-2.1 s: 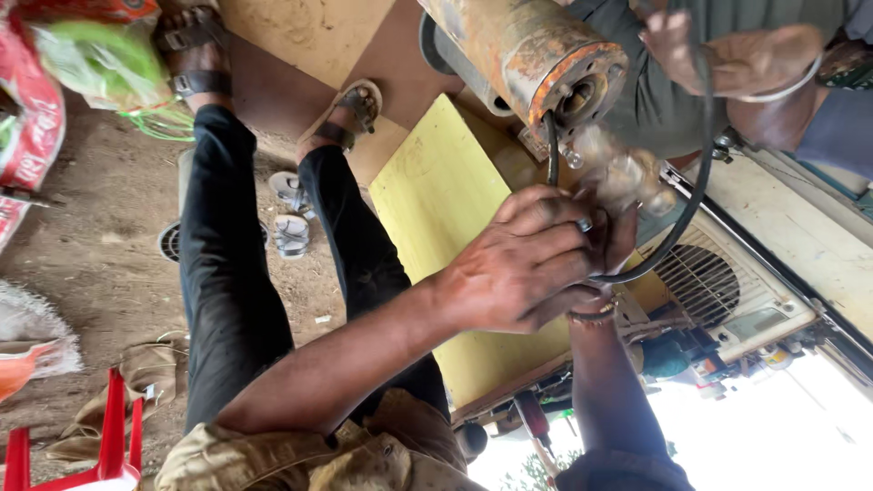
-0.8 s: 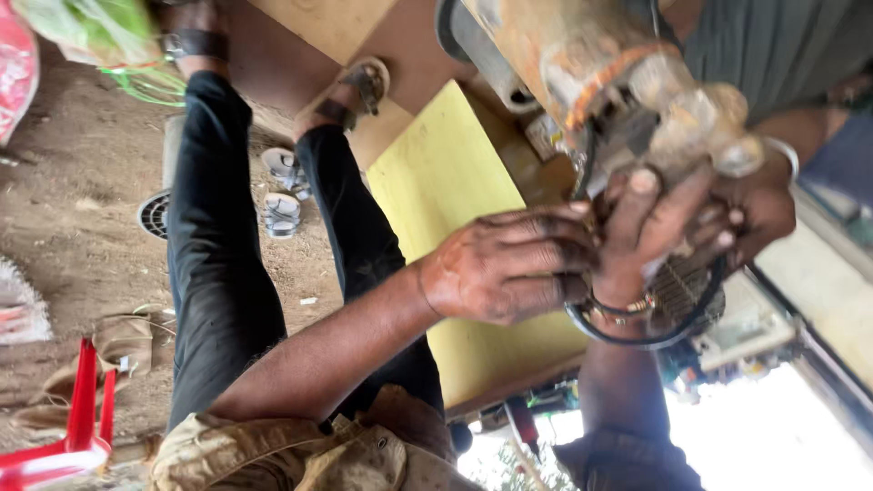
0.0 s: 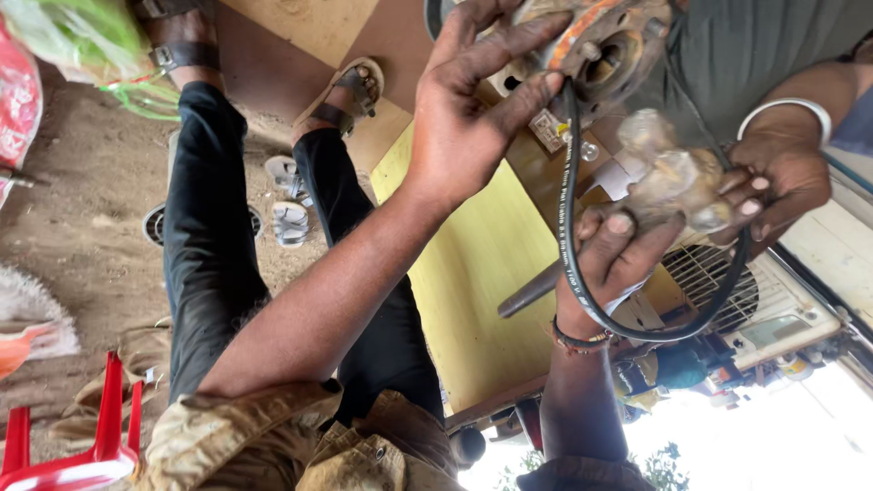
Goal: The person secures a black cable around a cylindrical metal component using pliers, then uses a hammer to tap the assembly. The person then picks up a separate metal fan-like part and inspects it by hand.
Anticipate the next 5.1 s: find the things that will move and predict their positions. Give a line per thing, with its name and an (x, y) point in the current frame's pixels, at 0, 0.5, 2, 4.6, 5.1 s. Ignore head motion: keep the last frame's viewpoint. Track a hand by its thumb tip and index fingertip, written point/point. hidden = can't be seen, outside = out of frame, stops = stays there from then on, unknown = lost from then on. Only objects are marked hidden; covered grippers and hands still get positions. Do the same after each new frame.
metal ball-peen hammer: (628, 218) (620, 200) (686, 185) (600, 223) (609, 238)
rusty cylindrical pump motor: (573, 34) (581, 40) outside hidden hidden
left hand: (553, 89)/(542, 33) (549, 85)/(542, 29) (559, 97)/(517, 6) unknown
right hand: (620, 206)/(649, 185) (611, 197)/(666, 179) (677, 196)/(676, 164) (629, 216)/(610, 182) (635, 242)/(616, 207)

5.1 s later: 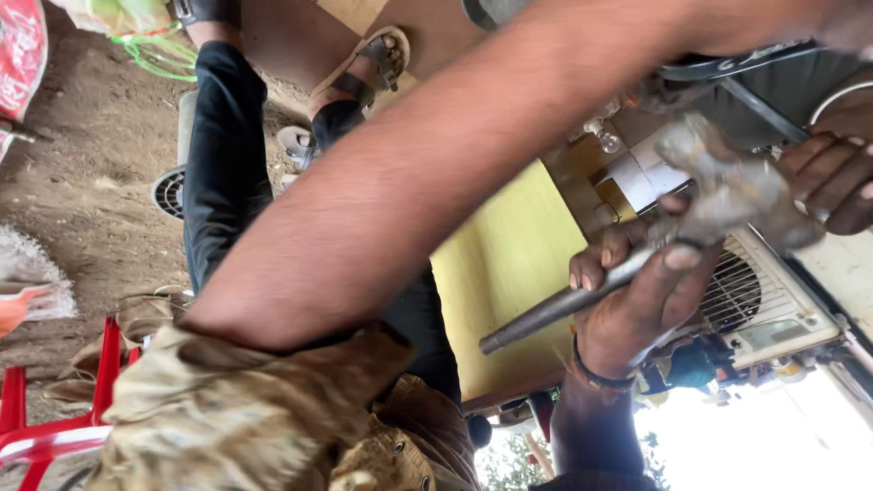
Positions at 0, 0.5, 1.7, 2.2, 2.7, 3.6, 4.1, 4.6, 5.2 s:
metal ball-peen hammer: (662, 239) (639, 208) (672, 155) (670, 136) (644, 179) (510, 347) (526, 386) (488, 372) (414, 153)
black flat cable: hidden (802, 99) (804, 63) stops
rusty cylindrical pump motor: hidden (650, 66) (639, 31) (640, 30) (642, 37) (564, 12) outside (557, 0) outside
right hand: (693, 245)/(669, 207) (663, 211)/(663, 197) (719, 168)/(749, 124) (708, 145)/(732, 110) (680, 188)/(689, 168) (538, 343)/(529, 334) (548, 385)/(540, 372) (513, 360)/(502, 351) (440, 122)/(431, 138)

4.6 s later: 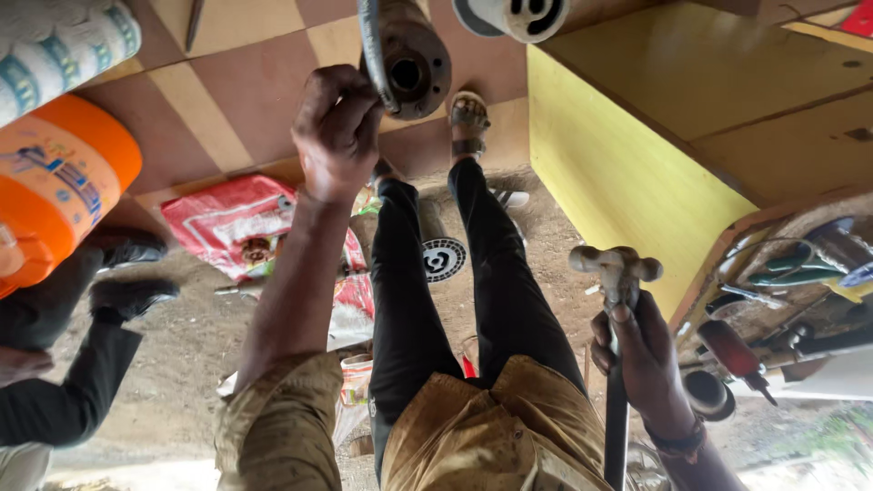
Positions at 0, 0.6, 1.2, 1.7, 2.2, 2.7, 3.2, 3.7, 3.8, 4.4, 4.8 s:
metal ball-peen hammer: (619, 327) (497, 169) hidden hidden (501, 92) (461, 48) stops
black flat cable: (372, 48) (372, 48) (372, 48) (372, 48) (372, 48) (445, 92) (497, 124) (557, 155) (557, 149) (545, 57) (545, 57)
rusty cylindrical pump motor: (406, 57) (435, 8) stops
left hand: (378, 99)/(372, 97) (376, 121)/(365, 104) (421, 288)/(413, 269) (416, 282)/(405, 265) (421, 275)/(408, 257) (330, 314)/(318, 307) (356, 330)/(354, 325) (338, 314)/(335, 308) (336, 315)/(333, 308) (332, 320)/(331, 312) (325, 326)/(318, 317)
right hand: (619, 308)/(610, 302) (475, 145)/(480, 159) (476, 103)/(486, 106) (489, 96)/(497, 94) (443, 133)/(444, 121) (407, 58)/(355, 10) (484, 135)/(493, 99) (438, 128)/(474, 66) (440, 132)/(478, 68) (399, 153)/(413, 86) (416, 191)/(442, 137)

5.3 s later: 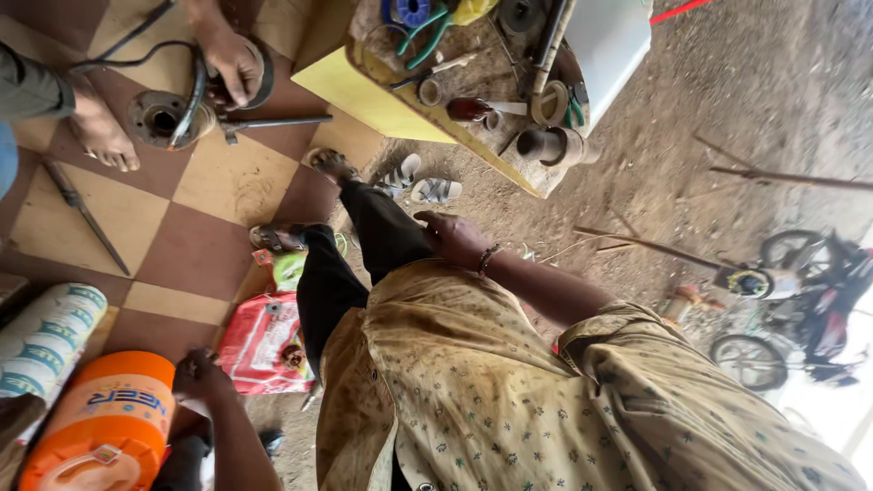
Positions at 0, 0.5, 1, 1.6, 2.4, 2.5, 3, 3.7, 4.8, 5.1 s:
small knife with pale handle: hidden (494, 51) (445, 25) outside hidden hidden hidden hidden hidden hidden
left hand: (192, 344)/(205, 347) (245, 332)/(248, 332) (271, 313)/(271, 316) (313, 354)/(307, 356) (405, 380)/(400, 378) (421, 363)/(417, 359) (467, 298)/(464, 295) (460, 315)/(455, 314) (460, 371)/(459, 368) (380, 379)/(381, 376)
right hand: (421, 233)/(416, 217) (501, 120)/(495, 102) (450, 33)/(450, 36) (379, 163)/(361, 152) (289, 295)/(277, 292) (272, 278)/(262, 275) (202, 184)/(200, 176) (254, 161)/(256, 153) (285, 243)/(283, 242) (361, 287)/(359, 285)

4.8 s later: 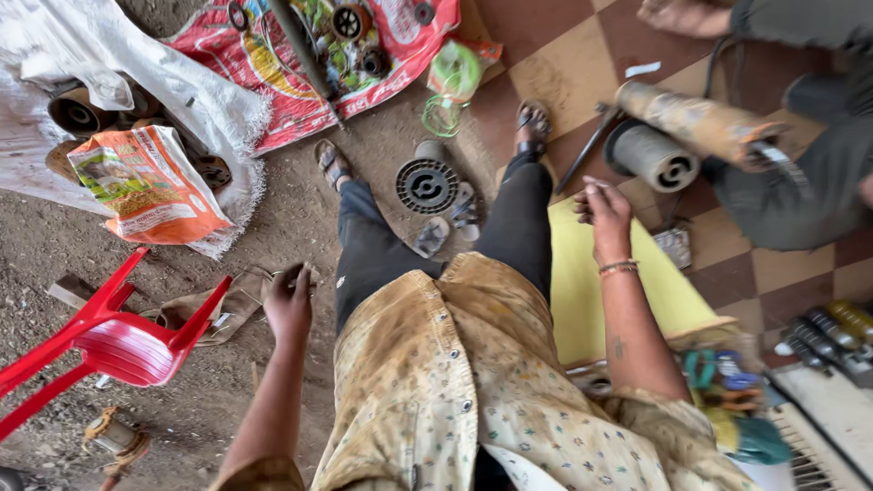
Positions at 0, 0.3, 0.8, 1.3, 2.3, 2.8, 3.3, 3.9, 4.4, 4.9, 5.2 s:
rusty round flanged pump part: hidden hidden hidden (328, 40) (392, 194) (398, 188) (396, 182) (415, 188) (421, 187) (434, 193) (438, 191)
left hand: (305, 272)/(302, 266) (304, 141)/(300, 139) unknown
right hand: (591, 189)/(584, 181) (467, 206)/(464, 200) (395, 190)/(396, 177) (413, 178)/(415, 167) (401, 171)/(401, 166) (400, 170)/(400, 166) (392, 177)/(393, 159) (370, 183)/(372, 156) (382, 185)/(379, 165) (391, 167)/(403, 153) (425, 143)/(419, 151)

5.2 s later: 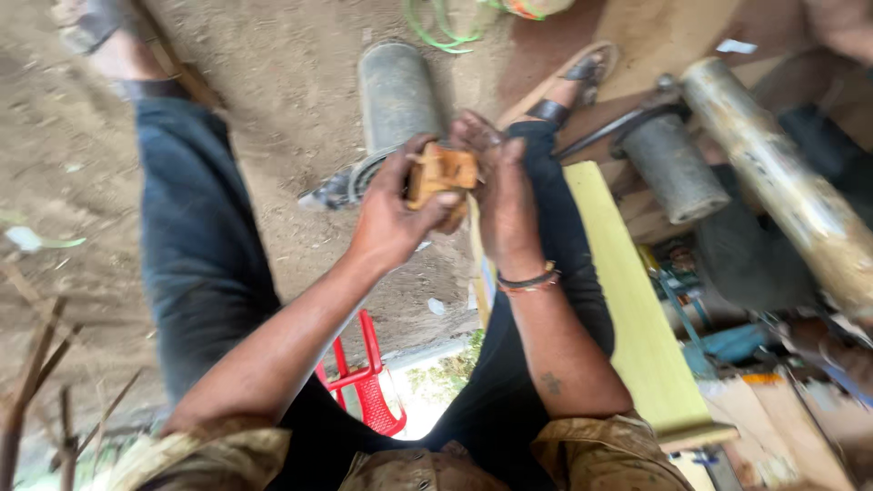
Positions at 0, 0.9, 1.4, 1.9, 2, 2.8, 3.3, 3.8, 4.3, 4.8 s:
rusty round flanged pump part: (443, 180) (476, 174) (480, 173) (479, 171) (480, 170) (486, 164) (475, 170) (473, 158) (452, 165) (423, 200)
left hand: (452, 197)/(426, 137) (469, 234)/(426, 134) (470, 232)/(436, 136) (469, 233)/(436, 138) (468, 231)/(436, 141) (470, 219)/(443, 136) (465, 225)/(428, 120) (462, 227)/(439, 116) (434, 184)/(428, 124) (360, 126)/(435, 148)
right hand: (516, 146)/(462, 123) (520, 148)/(485, 119) (531, 146)/(492, 118) (546, 147)/(499, 118) (551, 151)/(504, 117) (550, 146)/(513, 111) (529, 142)/(486, 115) (533, 147)/(504, 110) (471, 188)/(499, 126) (428, 235)/(447, 183)

